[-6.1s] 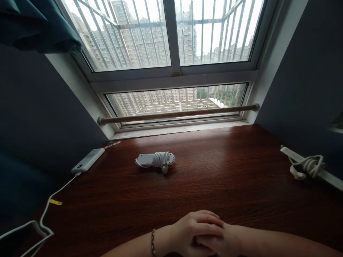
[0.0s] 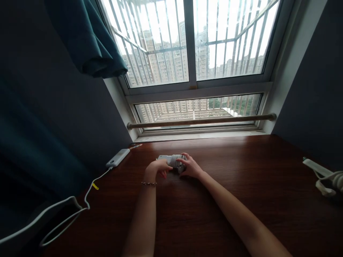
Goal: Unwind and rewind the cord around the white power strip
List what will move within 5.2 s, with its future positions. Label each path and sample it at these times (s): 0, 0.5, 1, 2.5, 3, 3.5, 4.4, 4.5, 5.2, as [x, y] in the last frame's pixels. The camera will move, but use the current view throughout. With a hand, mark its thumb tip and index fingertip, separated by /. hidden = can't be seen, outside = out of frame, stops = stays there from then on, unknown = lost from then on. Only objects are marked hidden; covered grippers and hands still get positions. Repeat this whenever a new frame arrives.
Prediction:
white power strip with blue sockets and cord: [171, 161] [171, 135] [161, 138] [113, 158] [141, 158] [187, 160] [176, 143] [177, 143] [173, 137]
left hand: [175, 170]/[170, 171] [177, 139]/[179, 137] [154, 133]/[169, 135] [100, 153]/[109, 148] unknown
right hand: [180, 179]/[176, 161] [177, 154]/[182, 139] [185, 156]/[183, 145] unknown

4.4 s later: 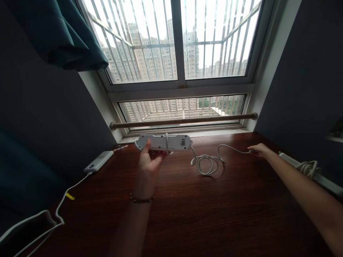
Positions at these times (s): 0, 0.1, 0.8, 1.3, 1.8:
white power strip with blue sockets and cord: [164, 143] [166, 143] [160, 137] [191, 167] [168, 161]
left hand: [150, 141]/[154, 139] [152, 142]/[156, 139] [171, 143]/[163, 136] [187, 174]/[188, 146] [174, 146]/[178, 142]
right hand: [248, 148]/[249, 148] [245, 148]/[246, 149] [200, 162]/[200, 166] [247, 129]/[243, 130] [252, 139]/[254, 140]

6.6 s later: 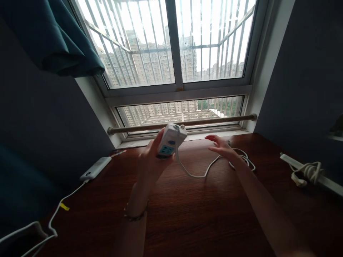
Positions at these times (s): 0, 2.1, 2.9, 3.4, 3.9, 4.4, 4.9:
white power strip with blue sockets and cord: [170, 141] [193, 154] [178, 142] [190, 167] [184, 144] [179, 138] [193, 167]
left hand: [172, 154]/[162, 132] [194, 165]/[191, 156] [179, 156]/[172, 149] [174, 174]/[185, 162] [183, 161]/[180, 147] [181, 153]/[169, 136] [186, 180]/[193, 156]
right hand: [211, 148]/[208, 138] [192, 151]/[193, 156] [197, 151]/[197, 153] [195, 168]/[198, 157] [193, 153]/[190, 151] [209, 145]/[210, 148] [199, 166]/[206, 166]

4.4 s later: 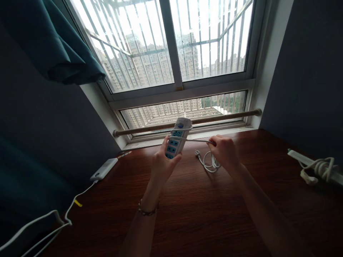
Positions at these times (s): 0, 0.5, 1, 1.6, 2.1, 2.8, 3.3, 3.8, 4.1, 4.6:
white power strip with blue sockets and cord: [178, 138] [193, 167] [187, 160] [73, 152] [107, 139] [111, 140] [116, 143] [152, 142] [152, 141] [166, 143]
left hand: [180, 153]/[168, 136] [187, 179]/[193, 155] [174, 175]/[183, 160] [64, 164]/[83, 150] [96, 151]/[114, 137] [101, 150]/[119, 136] [105, 151]/[124, 142] [143, 148]/[160, 145] [144, 145]/[162, 139] [164, 147]/[174, 146]
right hand: [208, 144]/[209, 147] [199, 166]/[205, 165] unknown

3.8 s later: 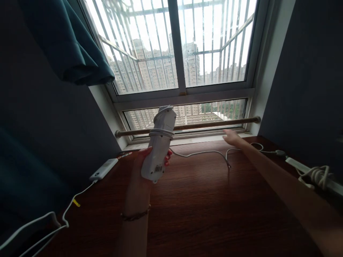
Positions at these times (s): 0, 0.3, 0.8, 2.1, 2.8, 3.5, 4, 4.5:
white power strip with blue sockets and cord: [160, 143] [159, 142] [172, 145] [178, 145] [193, 144] [174, 141] [200, 159] [200, 158]
left hand: [152, 147]/[167, 145] [152, 145]/[169, 141] [170, 148]/[178, 148] [176, 159]/[169, 149] [190, 160]/[187, 149] unknown
right hand: [216, 138]/[215, 134] [179, 170]/[182, 153] [207, 147]/[208, 147] [205, 148]/[205, 150] [195, 156]/[196, 151] [208, 151]/[210, 152] [209, 157]/[215, 156] [209, 170]/[210, 169]

